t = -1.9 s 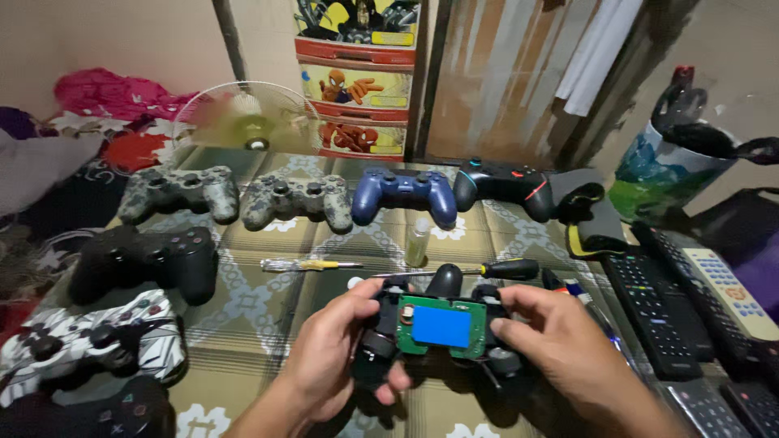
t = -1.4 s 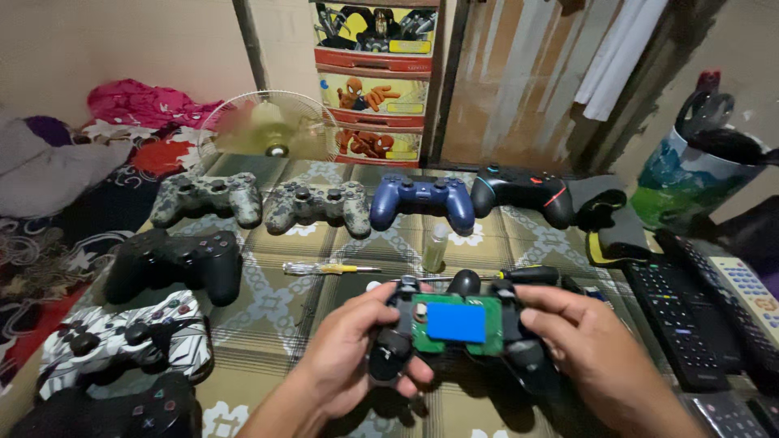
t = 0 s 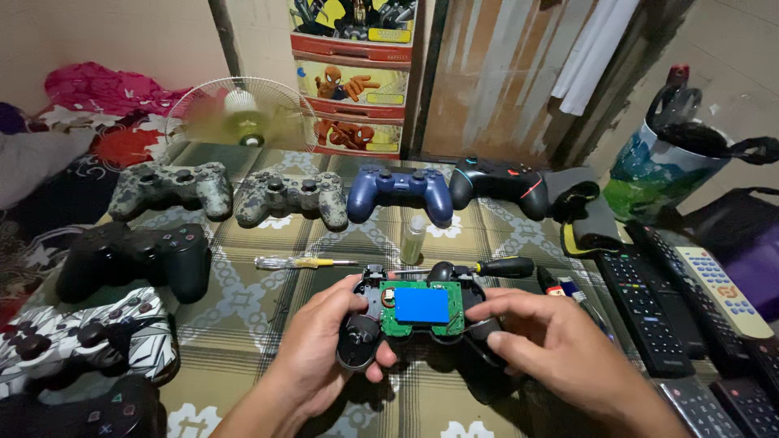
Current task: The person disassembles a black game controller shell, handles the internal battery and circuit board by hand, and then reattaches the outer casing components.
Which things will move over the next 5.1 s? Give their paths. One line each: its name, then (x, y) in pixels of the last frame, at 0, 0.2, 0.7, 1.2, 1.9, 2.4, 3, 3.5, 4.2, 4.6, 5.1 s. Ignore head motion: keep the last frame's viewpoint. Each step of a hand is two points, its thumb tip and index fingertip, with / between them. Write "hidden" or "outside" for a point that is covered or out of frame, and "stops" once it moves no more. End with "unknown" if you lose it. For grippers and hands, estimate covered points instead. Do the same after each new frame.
open controller with green circuit board and blue battery: (421, 310) (421, 310) (418, 307) (419, 304) (424, 302) (432, 304) (424, 324) (425, 325) (436, 308) (423, 307) (417, 302)
left hand: (359, 295)/(382, 276) (358, 294)/(389, 278) (355, 295)/(388, 276) (355, 294)/(387, 274) (360, 295)/(388, 271) (376, 307)/(399, 277) (391, 316)/(414, 287) (391, 311)/(416, 289) (364, 297)/(399, 276) (350, 293)/(389, 272) (346, 291)/(386, 274)
right hand: (487, 336)/(467, 316) (486, 335)/(472, 320) (493, 327)/(471, 317) (494, 309)/(484, 308) (494, 312)/(488, 310) (452, 349)/(455, 306) (418, 372)/(417, 341) (419, 380)/(417, 351) (533, 294)/(534, 264) (502, 305)/(488, 291) (500, 304)/(483, 274)

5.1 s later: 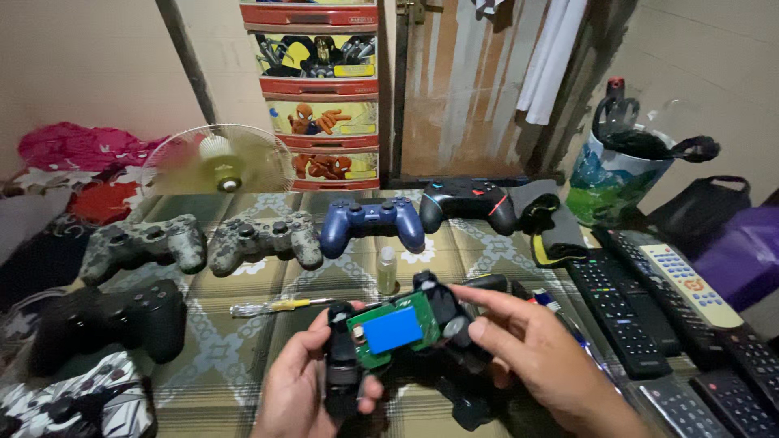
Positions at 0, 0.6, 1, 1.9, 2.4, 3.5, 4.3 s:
open controller with green circuit board and blue battery: (393, 333) (427, 386) (364, 337) (336, 325) (334, 322) (345, 324) (409, 380)
left hand: (321, 331)/(361, 308) (416, 393)/(444, 364) (371, 348)/(372, 308) (349, 332)/(344, 299) (342, 328)/(341, 298) (353, 330)/(357, 316) (410, 401)/(432, 346)
right hand: (471, 326)/(455, 296) (472, 310)/(449, 316) (449, 349)/(455, 334) (390, 377)/(411, 341) (415, 368)/(397, 337) (415, 364)/(407, 351) (455, 330)/(444, 305)

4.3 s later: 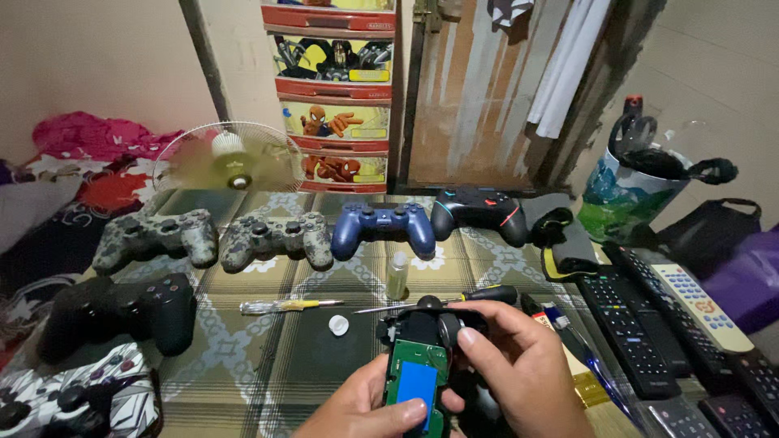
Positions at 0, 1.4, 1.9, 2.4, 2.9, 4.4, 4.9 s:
open controller with green circuit board and blue battery: (416, 387) (341, 327) (342, 325) (390, 352) (422, 391) (337, 312) (325, 305)
black controller back shell: (469, 392) (469, 392) (469, 392) (469, 392) (469, 392) (469, 392) (445, 328)
left hand: (418, 408)/(440, 355) (354, 333)/(343, 297) (355, 333)/(345, 298) (397, 358)/(408, 322) (429, 412)/(444, 368) (319, 305)/(337, 285) (307, 300)/(320, 273)
right hand: (465, 339)/(455, 314) (389, 363)/(413, 356) (392, 364)/(416, 358) (467, 328)/(463, 303) (473, 312)/(447, 322) (454, 365)/(471, 336) (444, 363)/(466, 289)

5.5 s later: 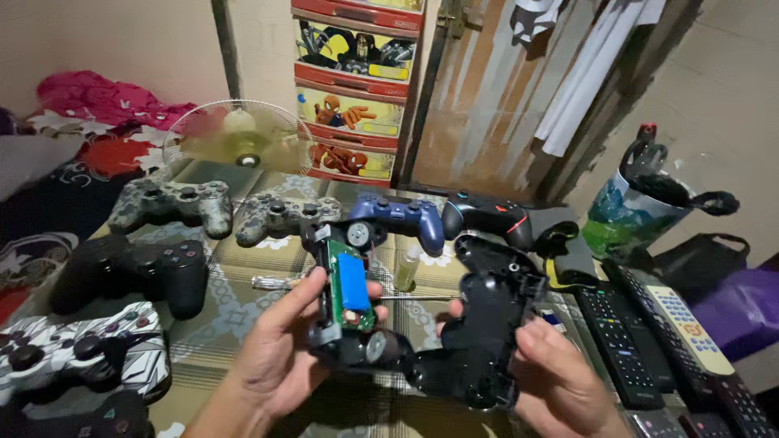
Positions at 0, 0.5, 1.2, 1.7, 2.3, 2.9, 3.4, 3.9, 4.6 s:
open controller with green circuit board and blue battery: (348, 292) (379, 317) (385, 323) (379, 319) (363, 305) (364, 307) (368, 316) (381, 322) (379, 322)
black controller back shell: (482, 326) (441, 361) (440, 364) (437, 362) (419, 352) (422, 353) (446, 367) (475, 331) (488, 344)
left hand: (316, 272)/(361, 275) (343, 294)/(389, 299) (348, 297)/(394, 298) (344, 296)/(391, 306) (324, 284)/(369, 292) (326, 283)/(373, 291) (328, 287)/(378, 296) (347, 294)/(393, 297) (345, 295)/(384, 304)
right hand: (524, 326)/(470, 297) (456, 370)/(438, 360) (466, 329)/(446, 318) (471, 336)/(458, 320) (454, 399)/(436, 393) (459, 349)/(434, 336) (472, 365)/(416, 342) (495, 342)/(453, 309) (525, 332)/(466, 318)

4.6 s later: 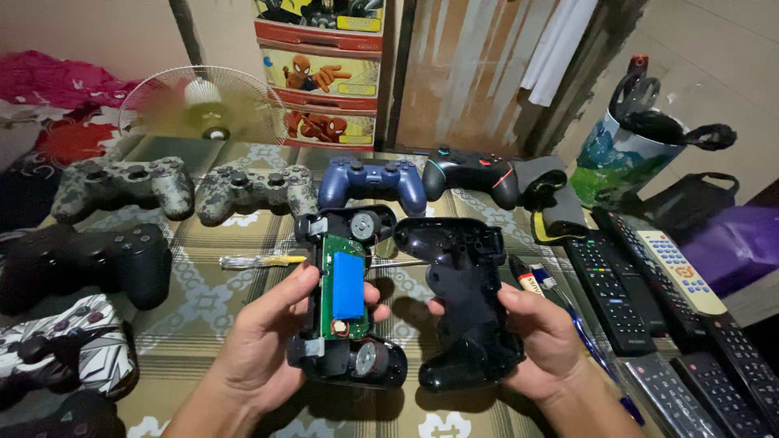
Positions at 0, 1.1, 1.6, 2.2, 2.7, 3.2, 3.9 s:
open controller with green circuit board and blue battery: (346, 292) (338, 284) (357, 305) (391, 348) (378, 349) stops
black controller back shell: (466, 304) (415, 339) (482, 308) (494, 292) (491, 292) (486, 303) outside
left hand: (308, 266)/(354, 272) (295, 259)/(359, 256) (339, 276)/(364, 276) (393, 319)/(398, 313) (374, 318)/(355, 328) (355, 308)/(341, 328) outside/(406, 383)
right hand: (507, 288)/(446, 279) (438, 332)/(398, 316) (505, 292)/(491, 288) (514, 279)/(492, 273) (512, 279)/(495, 278) (507, 282)/(488, 285) outside

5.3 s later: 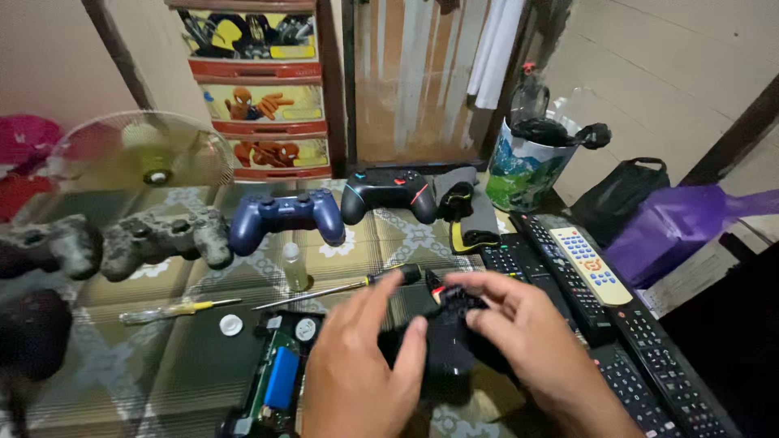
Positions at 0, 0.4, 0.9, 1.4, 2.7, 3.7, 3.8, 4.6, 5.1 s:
black controller back shell: (448, 350) (454, 371) (445, 374) stops
left hand: (420, 323)/(394, 270) (441, 344)/(435, 307) (433, 330)/(429, 310) (427, 328)/(432, 311) (426, 322)/(428, 307) (441, 335)/(431, 307) (440, 336)/(431, 303) (423, 326)/(429, 307) (432, 326)/(430, 306)
right hand: (471, 322)/(447, 288) (466, 351)/(439, 313) (456, 358)/(433, 319) (451, 360)/(429, 321) (451, 354)/(432, 318) (450, 355)/(433, 321) (450, 357)/(432, 321) (455, 345)/(432, 322) (447, 347)/(435, 325)

